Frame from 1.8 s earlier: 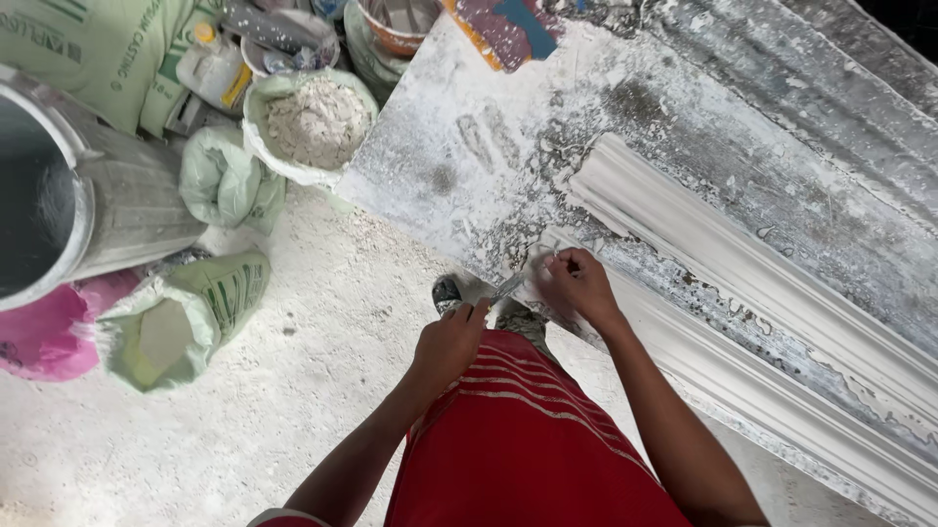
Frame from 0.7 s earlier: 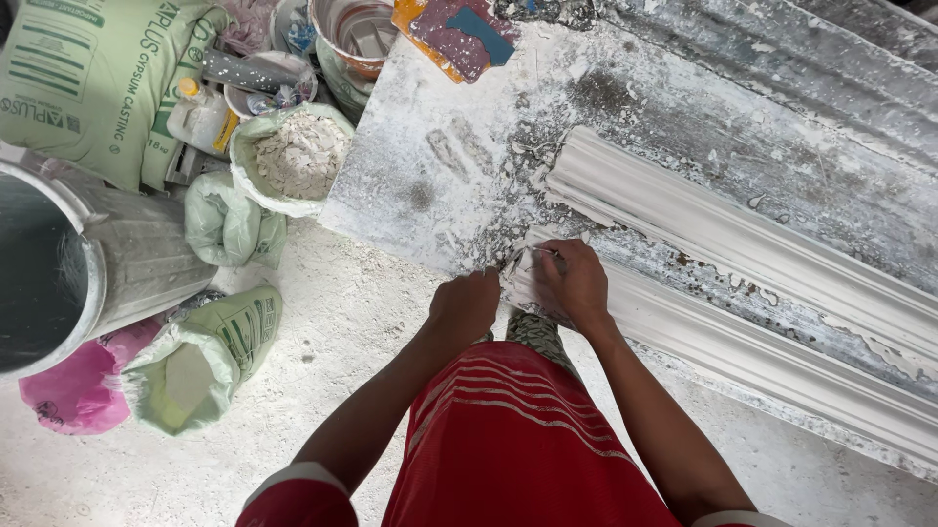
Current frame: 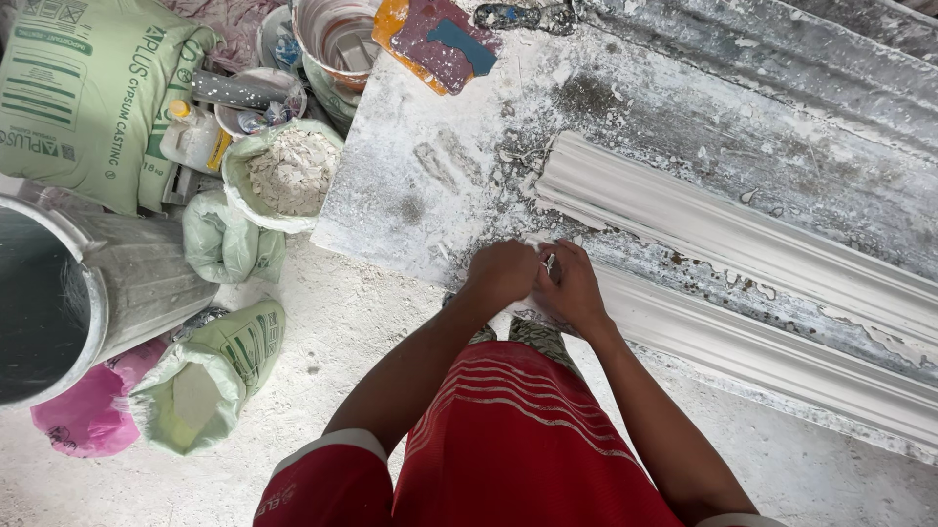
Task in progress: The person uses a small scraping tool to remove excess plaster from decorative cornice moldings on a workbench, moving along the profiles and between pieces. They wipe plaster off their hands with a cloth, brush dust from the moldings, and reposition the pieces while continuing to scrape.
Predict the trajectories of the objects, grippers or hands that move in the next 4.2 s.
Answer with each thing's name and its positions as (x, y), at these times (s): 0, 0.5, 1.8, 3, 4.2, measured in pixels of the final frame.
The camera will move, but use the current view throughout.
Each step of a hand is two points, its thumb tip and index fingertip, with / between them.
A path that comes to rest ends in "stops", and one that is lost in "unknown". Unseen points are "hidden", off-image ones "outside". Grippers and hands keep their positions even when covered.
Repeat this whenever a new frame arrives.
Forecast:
small metal scraper with purple handle: (506, 254) (507, 235) (476, 271) (351, 174) (299, 204)
left hand: (526, 273)/(519, 273) (487, 243)/(488, 243) (460, 303)/(478, 280) (357, 199)/(345, 188) (330, 221)/(297, 204)
right hand: (538, 267)/(543, 256) (540, 267)/(544, 260) (542, 257)/(546, 254) (519, 273)/(520, 259) (541, 279)/(539, 274)

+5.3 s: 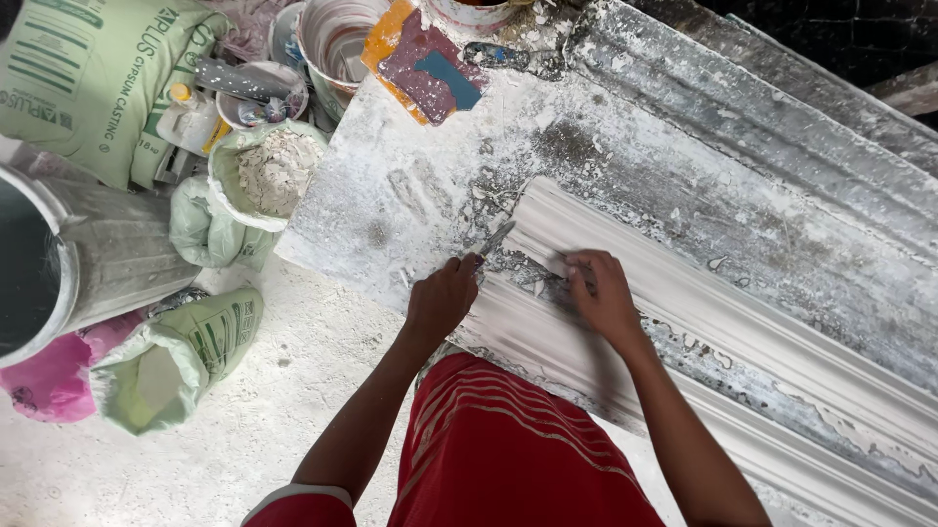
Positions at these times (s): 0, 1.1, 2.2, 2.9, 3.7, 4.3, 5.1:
small metal scraper with purple handle: (492, 243) (490, 247) (505, 234) (511, 225) (507, 227) (531, 207) (527, 196)
left hand: (473, 278)/(468, 260) (479, 283)/(473, 265) (484, 268)/(481, 256) (497, 256)/(494, 254) (486, 257)/(482, 249) (525, 241)/(519, 246) (510, 228)/(507, 232)
right hand: (572, 270)/(571, 259) (517, 239)/(494, 202) (548, 215)/(550, 210) (544, 206)/(547, 206) (553, 217)/(552, 219) (549, 229)/(551, 231) (547, 234)/(550, 232)

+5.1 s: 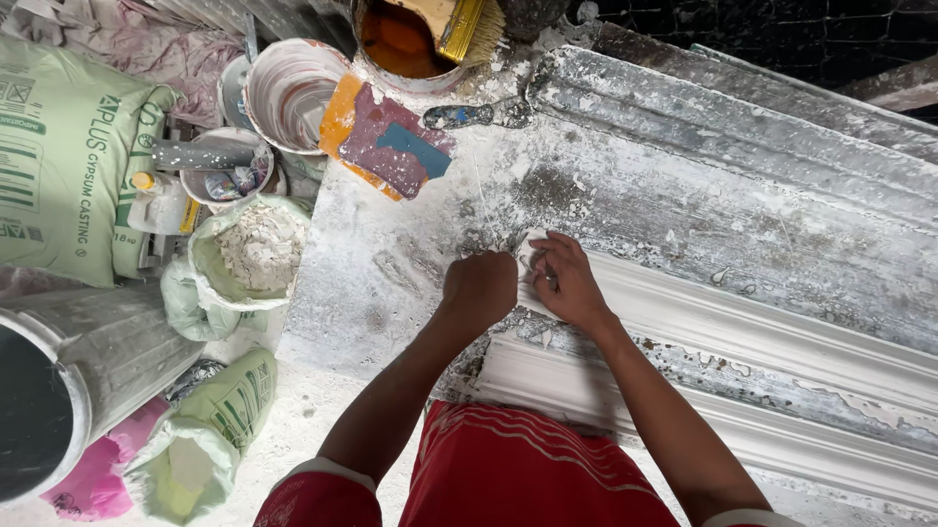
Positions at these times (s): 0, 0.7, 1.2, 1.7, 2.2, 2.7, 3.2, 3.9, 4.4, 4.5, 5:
small metal scraper with purple handle: (513, 247) (461, 265) (474, 277) (470, 262) (486, 237) (409, 248) (292, 266) (399, 287) (302, 312) (338, 315) (304, 206)
left hand: (502, 283)/(500, 287) (437, 310)/(443, 283) (449, 305)/(463, 286) (456, 290)/(471, 269) (459, 271)/(477, 250) (404, 289)/(403, 268) (302, 293)/(296, 278) (382, 297)/(391, 288) (340, 333)/(311, 335) (372, 340)/(342, 337) (316, 231)/(305, 223)
right hand: (540, 277)/(544, 275) (537, 274)/(540, 272) (537, 272)/(541, 268) (535, 269)/(542, 267) (534, 264)/(541, 263) (540, 260)/(540, 244) (501, 270)/(497, 261) (507, 275)/(504, 272) (516, 293)/(511, 289) (510, 295)/(505, 291) (509, 301)/(505, 296)

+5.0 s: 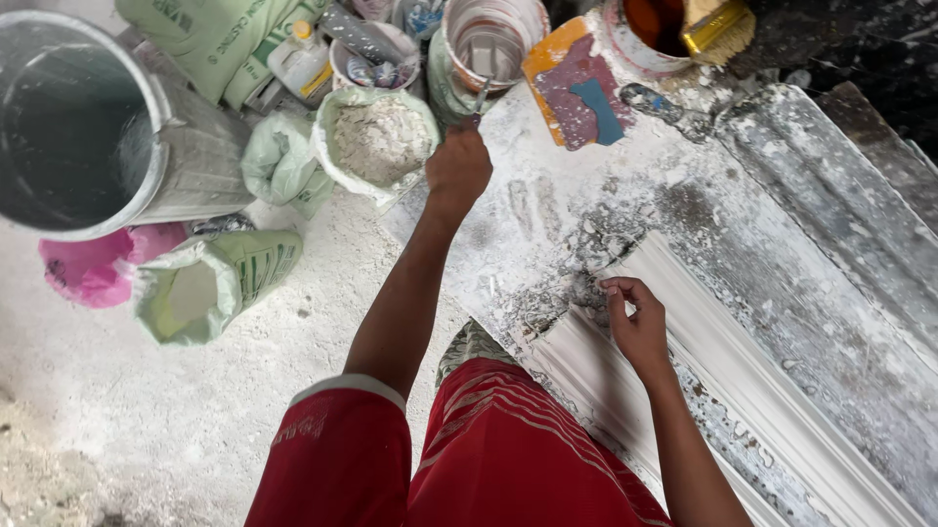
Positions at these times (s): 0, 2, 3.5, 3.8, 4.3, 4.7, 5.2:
small metal scraper with purple handle: (479, 111) (696, 385) (615, 371) (627, 377) (608, 356) (598, 344) (568, 286)
left hand: (476, 138)/(468, 127) outside (573, 363)/(585, 343) (579, 368)/(588, 349) (571, 354)/(577, 332) (568, 344)/(572, 324) (591, 317)/(594, 324)
right hand: (612, 287)/(607, 283) (688, 428)/(696, 393) (618, 386)/(615, 359) (629, 396)/(624, 368) (610, 373)/(606, 350) (603, 364)/(598, 339) (578, 353)/(595, 291)

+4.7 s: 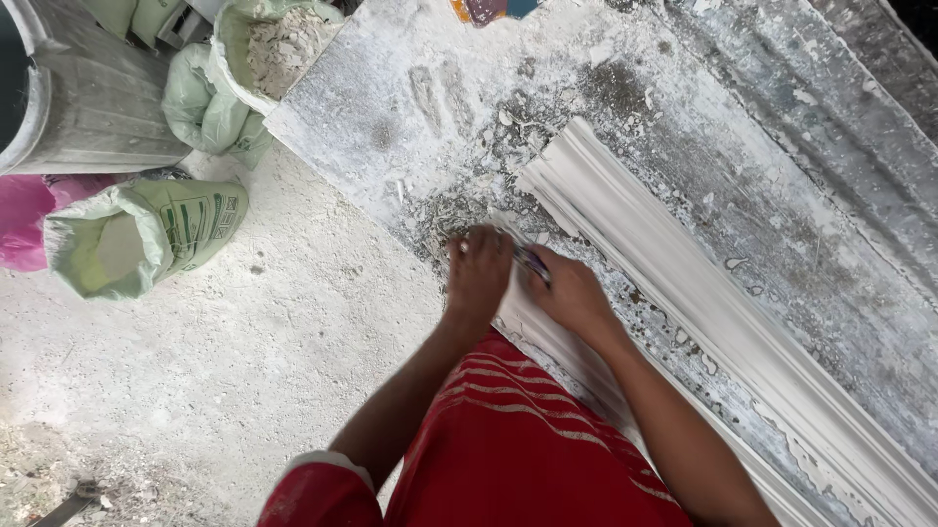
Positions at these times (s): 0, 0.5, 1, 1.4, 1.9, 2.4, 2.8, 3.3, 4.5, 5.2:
small metal scraper with purple handle: (525, 255) (479, 184) (299, 50) (348, 116) (488, 206) (557, 281) (542, 275) (537, 271) (667, 385) (694, 406)
left hand: (495, 259)/(498, 236) (505, 216)/(516, 229) (326, 90)/(294, 67) (366, 168)/(356, 138) (479, 209)/(475, 202) (520, 264)/(538, 258) (503, 247)/(528, 252) (501, 240)/(523, 253) (642, 358)/(657, 364) (672, 380)/(682, 380)
right hand: (528, 275)/(526, 250) (494, 259)/(509, 189) (483, 269)/(499, 215) (446, 240)/(484, 193) (527, 367)/(547, 351) (516, 429)/(530, 419) (513, 423)/(524, 413) (523, 416)/(534, 407) (584, 480)/(595, 469) outside

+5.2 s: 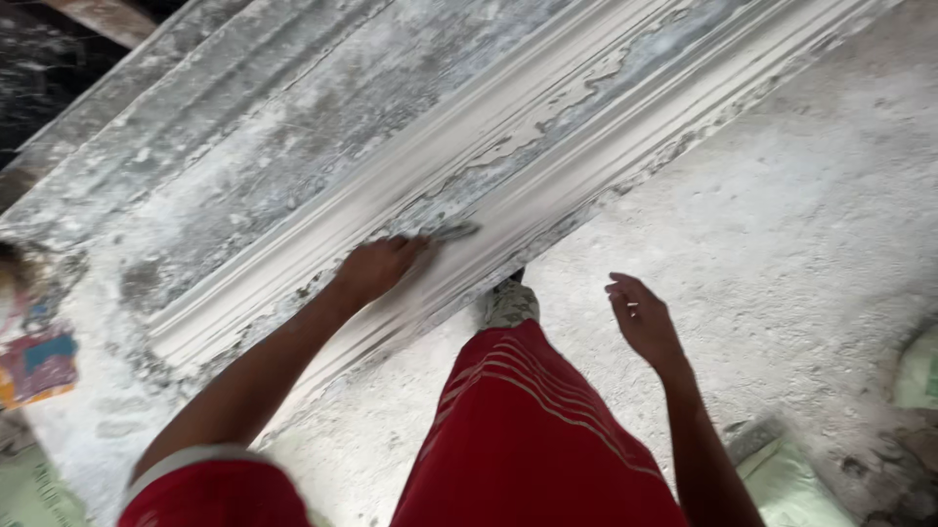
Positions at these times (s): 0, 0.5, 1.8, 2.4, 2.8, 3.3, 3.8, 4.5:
small metal scraper with purple handle: (451, 233) (559, 167) outside outside outside outside outside outside
left hand: (411, 256)/(423, 240) (514, 196)/(530, 172) (734, 18)/(733, 8) outside outside outside outside outside
right hand: (615, 296)/(615, 278) (638, 263)/(636, 247) (874, 164)/(863, 152) outside outside outside outside outside

